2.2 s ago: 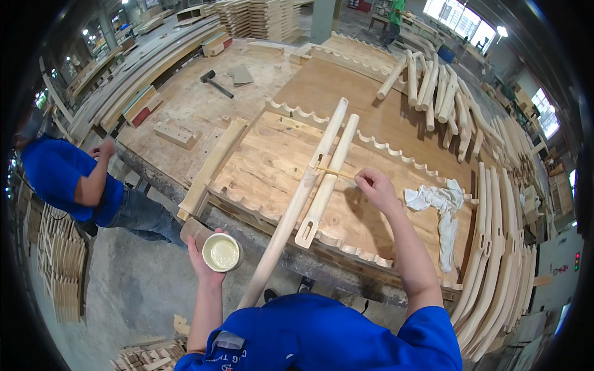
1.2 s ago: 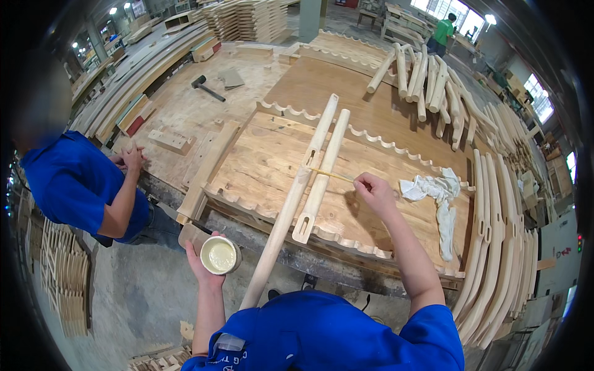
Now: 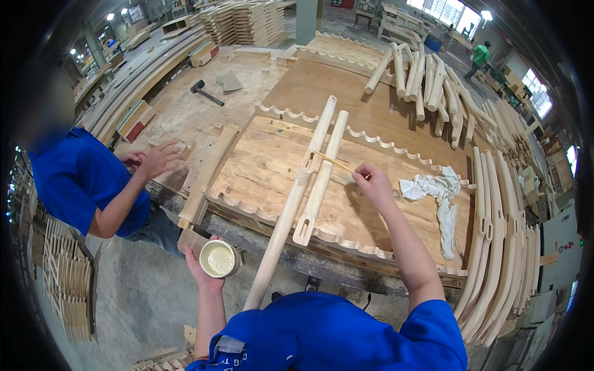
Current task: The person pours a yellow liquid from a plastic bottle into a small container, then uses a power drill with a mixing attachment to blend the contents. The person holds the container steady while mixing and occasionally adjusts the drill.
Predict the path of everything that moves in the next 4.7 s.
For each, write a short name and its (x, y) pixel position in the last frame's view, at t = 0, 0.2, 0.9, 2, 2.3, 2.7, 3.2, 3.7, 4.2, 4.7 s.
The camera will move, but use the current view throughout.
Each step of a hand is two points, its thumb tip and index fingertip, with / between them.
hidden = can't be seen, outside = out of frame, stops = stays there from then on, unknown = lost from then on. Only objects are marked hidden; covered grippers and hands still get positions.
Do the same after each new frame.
small glue cup on wooden base: (216, 258) (217, 257) (217, 257) (218, 256) (218, 254) (223, 217) (208, 245) (291, 287) (392, 312) (384, 257)
thin glue applicator stick: (336, 162) (339, 165) (337, 165) (327, 173) (323, 170) (278, 213) (261, 242) (343, 284) (427, 314) (460, 267)
left hand: (186, 247)/(213, 237) (185, 245)/(213, 237) (187, 246)/(215, 237) (188, 244)/(215, 235) (187, 242)/(215, 232) (178, 214)/(201, 196) (169, 258)/(190, 219) (238, 292)/(268, 256) (367, 317)/(386, 289) (361, 232)/(377, 226)
right hand: (356, 174)/(358, 174) (359, 177)/(360, 176) (359, 178)/(361, 177) (350, 181)/(350, 181) (345, 177)/(346, 177) (309, 218)/(311, 225) (290, 249)/(301, 249) (374, 288)/(384, 286) (446, 314)/(448, 314) (476, 274)/(477, 272)

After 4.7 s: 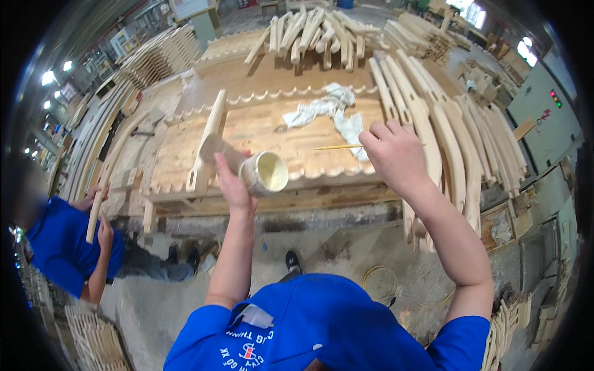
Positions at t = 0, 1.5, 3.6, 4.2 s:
small glue cup on wooden base: (260, 173) (460, 317) (507, 151) (489, 100)
left hand: (216, 156)/(239, 149) (475, 293)/(474, 299) (505, 147)/(503, 145) (486, 95)/(486, 94)
right hand: (376, 148)/(372, 144) outside (527, 187)/(524, 185) (502, 123)/(500, 123)

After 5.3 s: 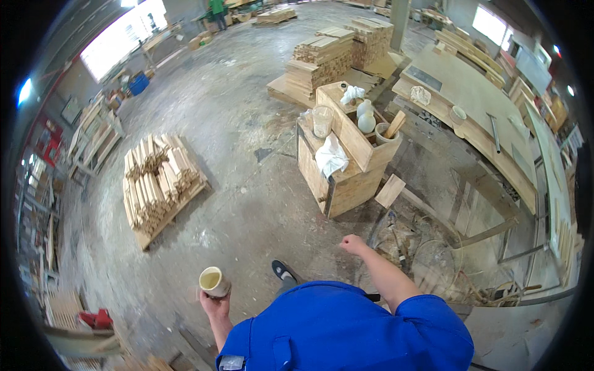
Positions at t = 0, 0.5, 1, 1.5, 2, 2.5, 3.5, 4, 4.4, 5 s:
small glue cup on wooden base: (214, 282) (229, 157) (244, 118) (279, 90) (290, 96) (304, 107) (306, 109) (303, 109) (314, 113) (301, 104)
small white plastic spoon: hidden hidden hidden hidden (326, 124) (330, 128) (331, 116) (331, 126) (320, 103) (338, 122)
left hand: (203, 285)/(209, 275) (216, 152)/(228, 151) (236, 111)/(245, 113) (275, 81)/(282, 85) (288, 87)/(294, 92) (303, 97)/(308, 105) (305, 102)/(311, 108) (302, 102)/(309, 108) (315, 105)/(320, 112) (301, 97)/(308, 103)
right hand: (338, 245)/(342, 246) (335, 172)/(337, 178) (331, 117)/(336, 120) (326, 121)/(328, 125) (328, 124)/(330, 128) (339, 131)/(335, 133) (332, 117)/(334, 121) (336, 128)/(335, 133) (324, 106)/(327, 110) (337, 123)/(344, 126)

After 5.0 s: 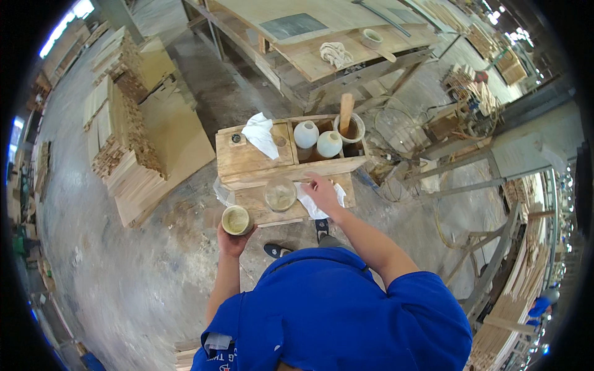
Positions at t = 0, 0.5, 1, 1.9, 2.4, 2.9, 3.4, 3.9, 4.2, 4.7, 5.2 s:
small glue cup on wooden base: (236, 221) (241, 249) (246, 249) (252, 230) (272, 222) (277, 227) (281, 228) stops
plastic bottle of yellow liquid: (329, 145) (329, 145) (327, 144) (305, 202) (293, 228) (291, 241) (290, 243) (288, 250) stops
left hand: (224, 217)/(236, 208) (230, 250)/(238, 236) (231, 253)/(238, 236) (234, 232)/(243, 219) (251, 225)/(263, 214) (257, 228)/(267, 218) (261, 228)/(271, 217) stops
right hand: (305, 185)/(307, 174) (319, 161)/(338, 140) (319, 151)/(337, 130) (342, 203)/(291, 172) (340, 225)/(276, 196) (343, 238)/(275, 209) (340, 239)/(274, 212) (344, 253)/(271, 215) (338, 247)/(264, 220) (335, 242)/(273, 215) (335, 248)/(275, 218)

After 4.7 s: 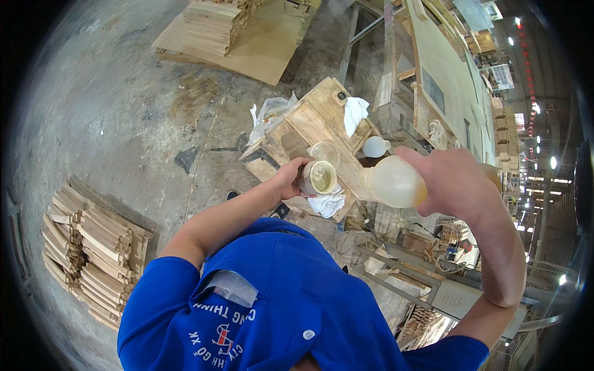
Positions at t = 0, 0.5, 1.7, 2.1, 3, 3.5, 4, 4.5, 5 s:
small glue cup on wooden base: (319, 178) (318, 179) (320, 180) (330, 180) (333, 182) (340, 182) (336, 175) (339, 171) (323, 139)
plastic bottle of yellow liquid: (404, 182) (404, 184) (405, 185) (403, 186) (401, 195) (397, 192) (384, 190) (370, 213) (393, 209)
right hand: (428, 207)/(411, 161) (428, 210)/(412, 164) (430, 211)/(413, 161) (426, 212)/(410, 160) (422, 218)/(408, 172) (415, 215)/(403, 170) (395, 214)/(389, 169) (387, 231)/(355, 198) (409, 221)/(375, 195)

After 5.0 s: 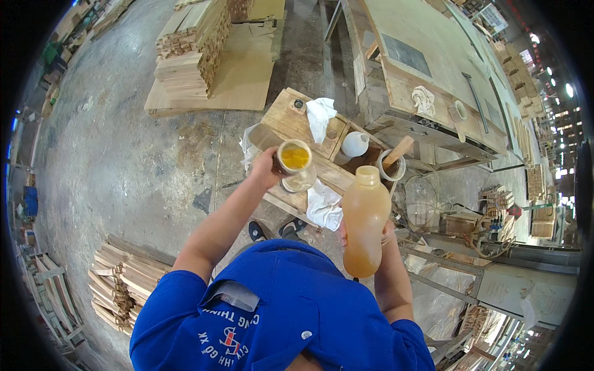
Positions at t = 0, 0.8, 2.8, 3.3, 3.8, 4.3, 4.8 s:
small glue cup on wooden base: (292, 157) (301, 126) stops
plastic bottle of yellow liquid: (365, 221) (364, 205) (390, 176) (381, 155) (368, 165) (365, 170) (371, 166)
left hand: (279, 146)/(289, 147) (331, 146)/(332, 139) (157, 141)/(166, 126) (218, 200)/(221, 184) (209, 288)/(202, 262) (200, 301)/(197, 275) (201, 247)/(220, 244)
right hand: (386, 232)/(342, 207) (361, 218)/(362, 187) (378, 177)/(406, 172) (373, 151)/(396, 148) (362, 169)/(381, 168) (340, 187)/(349, 177) (361, 171)/(374, 166)

